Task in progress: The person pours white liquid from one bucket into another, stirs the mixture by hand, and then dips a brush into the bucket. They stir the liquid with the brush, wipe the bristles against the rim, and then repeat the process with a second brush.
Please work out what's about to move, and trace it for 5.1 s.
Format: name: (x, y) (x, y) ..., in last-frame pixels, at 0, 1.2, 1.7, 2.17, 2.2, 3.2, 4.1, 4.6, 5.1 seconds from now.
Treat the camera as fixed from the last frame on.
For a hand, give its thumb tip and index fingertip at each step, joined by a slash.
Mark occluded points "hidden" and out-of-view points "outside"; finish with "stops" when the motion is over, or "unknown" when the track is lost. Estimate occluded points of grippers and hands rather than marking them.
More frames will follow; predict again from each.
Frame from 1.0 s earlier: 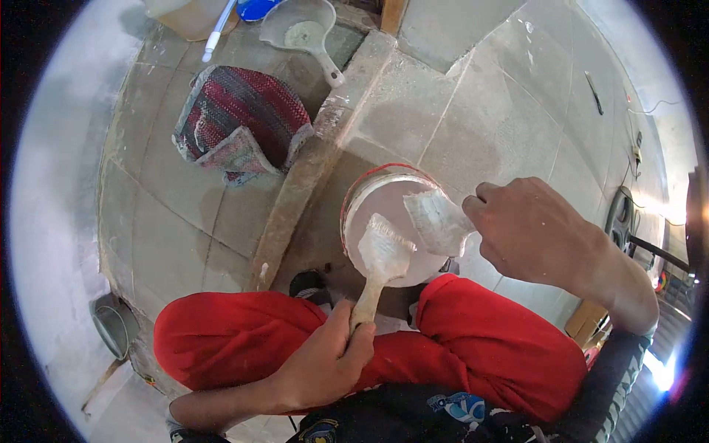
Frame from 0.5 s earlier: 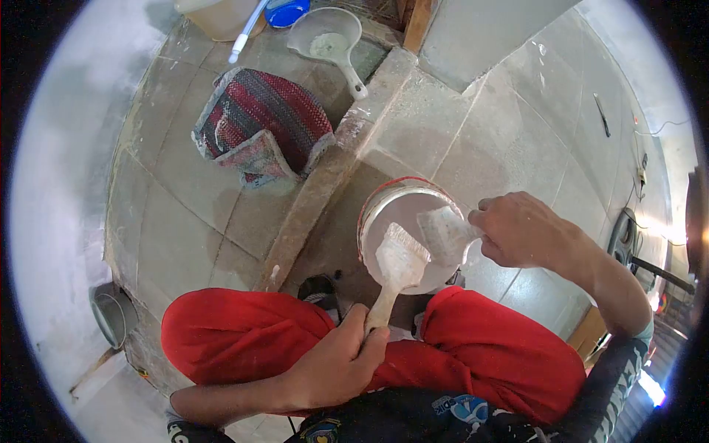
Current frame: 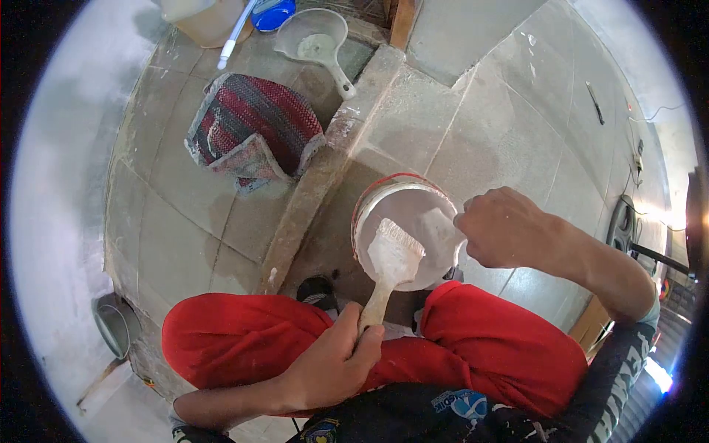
paint-caked brush with dark, red-tipped handle: (443, 235) (370, 109) (364, 125) (361, 126) (361, 126) hidden (371, 134) (328, 47) (327, 60)
wide brush with pale wooden handle: (393, 259) (412, 275) (418, 256) (422, 252) (422, 252) (469, 107) (304, 87) (289, 118) (348, 73)
left hand: (380, 329)/(371, 335) (392, 357)/(385, 354) (398, 336)/(392, 340) (403, 331)/(395, 337) (404, 330)/(395, 336) (463, 204)/(454, 211) (237, 257)/(281, 261) (223, 275)/(262, 278) (284, 212)/(316, 235)
right hand: (480, 238)/(482, 232) (404, 115)/(404, 138) (392, 134)/(392, 153) (388, 137)/(384, 157) (388, 137)/(384, 157) (392, 147)/(387, 153) (405, 147)/(400, 151) (351, 70)/(349, 76) (350, 75)/(351, 81)

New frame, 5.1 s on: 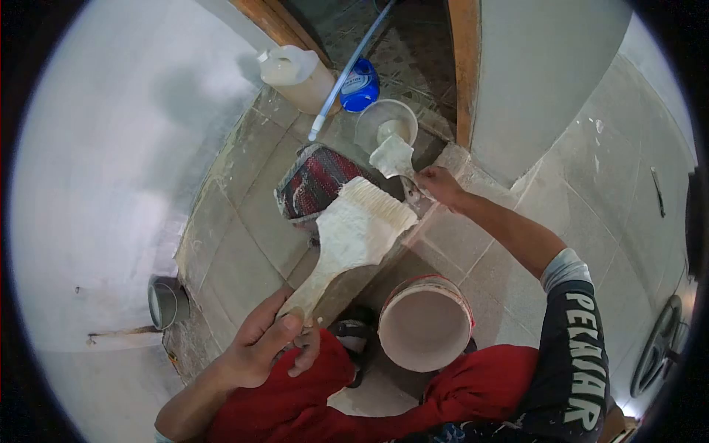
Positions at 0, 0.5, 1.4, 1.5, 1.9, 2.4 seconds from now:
wide brush with pale wooden handle: (354, 231) (368, 220) (435, 188) (461, 199) (431, 342) (428, 305)
white paint bucket with red handle: (425, 324) (425, 324) (425, 324) (425, 324) (425, 324) (438, 299)
left hand: (293, 310)/(314, 321) (304, 297)/(321, 311) (416, 313)/(423, 301) (399, 286)/(405, 274) (383, 288)/(396, 322) (373, 259)/(401, 277)
right hand: (413, 174)/(416, 178) (416, 177)/(432, 176) (441, 231)/(441, 243) (476, 245)/(477, 257) (459, 377)/(467, 364) (435, 325)/(440, 311)

